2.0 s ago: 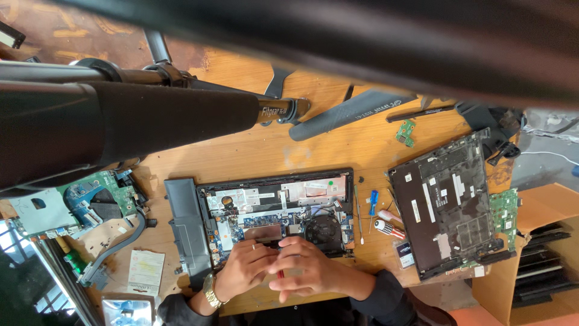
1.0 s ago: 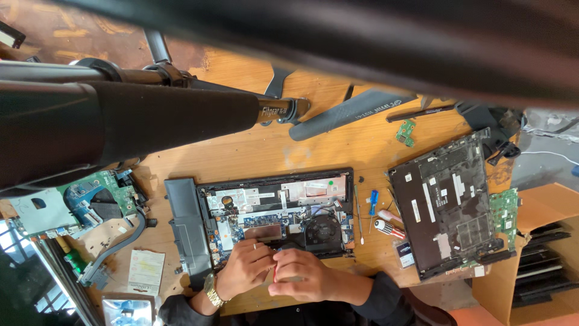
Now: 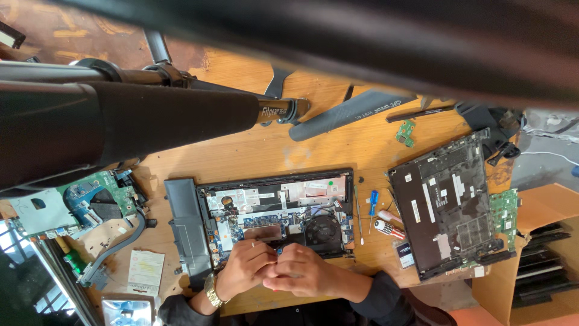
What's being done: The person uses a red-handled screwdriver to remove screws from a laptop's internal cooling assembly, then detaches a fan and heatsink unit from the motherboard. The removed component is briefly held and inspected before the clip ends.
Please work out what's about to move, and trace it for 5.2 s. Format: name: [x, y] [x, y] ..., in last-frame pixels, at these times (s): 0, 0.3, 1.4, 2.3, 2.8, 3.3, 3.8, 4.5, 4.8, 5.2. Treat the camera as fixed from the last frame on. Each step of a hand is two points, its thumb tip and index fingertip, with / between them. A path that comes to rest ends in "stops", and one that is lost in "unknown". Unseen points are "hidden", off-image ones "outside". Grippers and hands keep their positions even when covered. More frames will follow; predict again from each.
red-handled screwdriver: [274, 276] [274, 282] [279, 266] [273, 272] [273, 269] [260, 266] [271, 270] [273, 271] [287, 280] [283, 276]
left hand: [277, 268]/[272, 261] [275, 267]/[272, 260] [276, 258]/[273, 251] [267, 257]/[268, 249] [265, 258]/[268, 251] [270, 261]/[268, 252] [267, 256]/[270, 251] [268, 260]/[270, 249] [273, 261]/[267, 250] [212, 250]/[213, 250]
right hand: [271, 283]/[264, 283] [272, 283]/[268, 278] [275, 265]/[274, 258] [275, 262]/[263, 265] [271, 271]/[265, 265] [268, 285]/[269, 268] [273, 265]/[270, 263] [272, 267]/[267, 263] [279, 274]/[275, 271] [270, 276]/[264, 266]

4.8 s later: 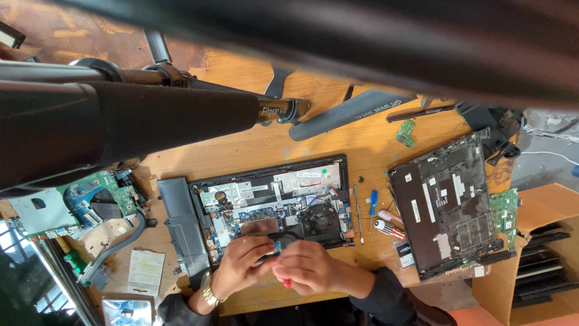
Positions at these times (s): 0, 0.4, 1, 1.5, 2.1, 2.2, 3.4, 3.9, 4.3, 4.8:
red-handled screwdriver: [287, 281] [283, 277] [277, 271] stops
cooling fan and copper heatsink unit: [314, 226] [314, 226] [313, 225] [313, 225] [313, 225] [312, 225] [311, 233] [310, 235] [309, 237] [309, 241]
left hand: [272, 261]/[267, 251] [211, 251]/[213, 250] [228, 238]/[228, 231] [232, 239]/[230, 229] [255, 261]/[257, 243] [253, 259]/[257, 243] [256, 263]/[259, 250] [257, 268]/[256, 247] [256, 268]/[255, 249] [252, 272]/[250, 251]
right hand: [279, 274]/[274, 271] [269, 276]/[263, 266] [285, 251]/[279, 239] [284, 253]/[280, 242] [284, 252]/[279, 241] [288, 256]/[283, 244] [315, 227]/[321, 204] [312, 224]/[319, 212] [311, 229]/[318, 210] [311, 225]/[317, 216]

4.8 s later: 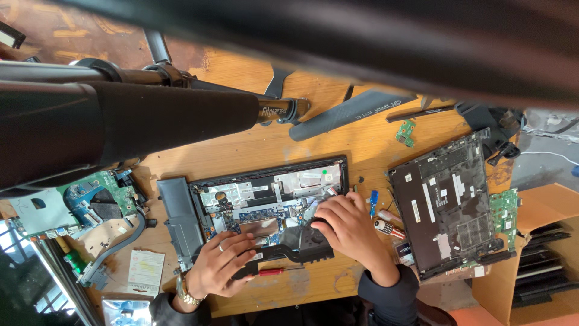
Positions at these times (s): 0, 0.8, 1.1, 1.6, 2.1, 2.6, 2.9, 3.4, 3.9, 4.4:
cooling fan and copper heatsink unit: [310, 241] [308, 240] [295, 243] [294, 246] [294, 248] [295, 248] [295, 248] [311, 242] [306, 245] [300, 247]
left hand: [253, 272]/[251, 251] [256, 264]/[259, 242] [258, 264]/[260, 242] [258, 262]/[262, 241] [259, 261]/[266, 242] [257, 262]/[266, 245] stops
right hand: [312, 225]/[318, 217] [302, 225]/[310, 212] [300, 216]/[305, 218] [305, 218]/[306, 219] [303, 221]/[307, 217] [304, 222]/[309, 213] [302, 222]/[306, 216] [321, 220]/[311, 211] [309, 218]/[305, 213] [306, 226]/[303, 219]

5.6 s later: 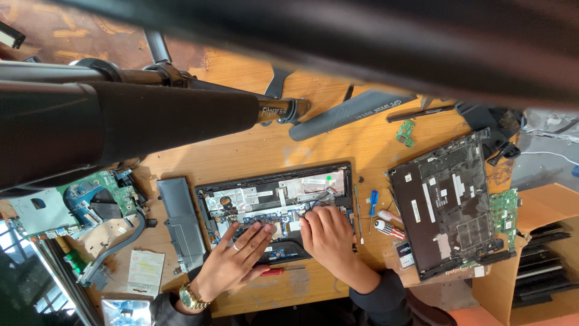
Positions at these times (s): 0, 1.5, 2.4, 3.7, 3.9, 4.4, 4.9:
cooling fan and copper heatsink unit: [299, 246] [298, 244] [310, 242] [366, 267] [356, 276] [323, 307] [301, 283]
left hand: [267, 266]/[269, 236] [272, 266]/[271, 229] [275, 267]/[271, 230] [245, 325]/[254, 259] [253, 322]/[253, 260] [257, 320]/[259, 270] [223, 265]/[224, 248]
right hand: [303, 218]/[309, 217] [307, 225]/[304, 222] [321, 261]/[316, 223] [406, 286]/[371, 253] [400, 285]/[353, 264] [358, 291]/[305, 296] [342, 260]/[293, 277]

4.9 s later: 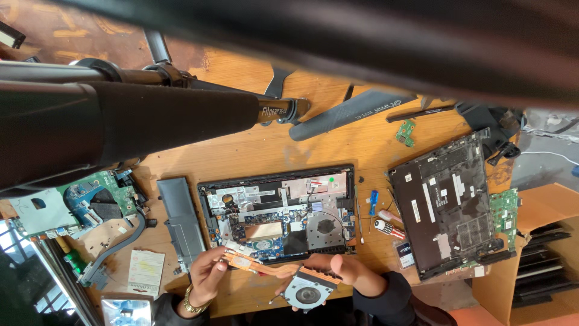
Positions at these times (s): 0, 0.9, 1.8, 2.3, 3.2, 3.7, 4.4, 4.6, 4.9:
cooling fan and copper heatsink unit: [300, 283] [303, 272] [297, 251] [298, 250] [300, 247] stops
left hand: [222, 265]/[224, 248] [219, 268]/[216, 256] [210, 271]/[202, 261] [216, 279]/[210, 268] [219, 281]/[211, 270] [221, 276]/[212, 267] stops
right hand: [341, 260]/[292, 277] [352, 258]/[289, 263] [318, 256]/[296, 244] [314, 271]/[306, 230] [319, 252]/[307, 227] [316, 257]/[313, 220] [320, 251]/[305, 224] [323, 260]/[312, 225] [327, 248]/[312, 220]

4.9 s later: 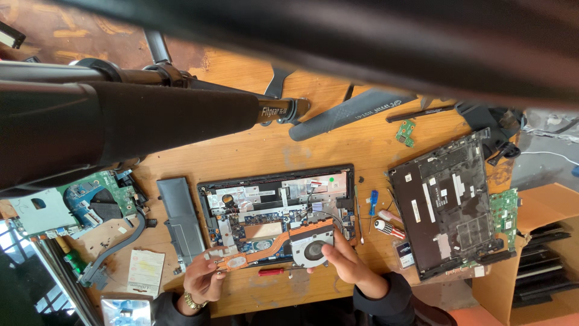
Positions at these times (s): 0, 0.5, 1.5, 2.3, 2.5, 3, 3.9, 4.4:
right hand: [327, 247]/[312, 220] [324, 251]/[311, 222] [319, 262]/[308, 228] [315, 264]/[317, 227] [312, 258]/[316, 233] [323, 248]/[323, 221] [313, 254]/[313, 229] [320, 247]/[318, 227]

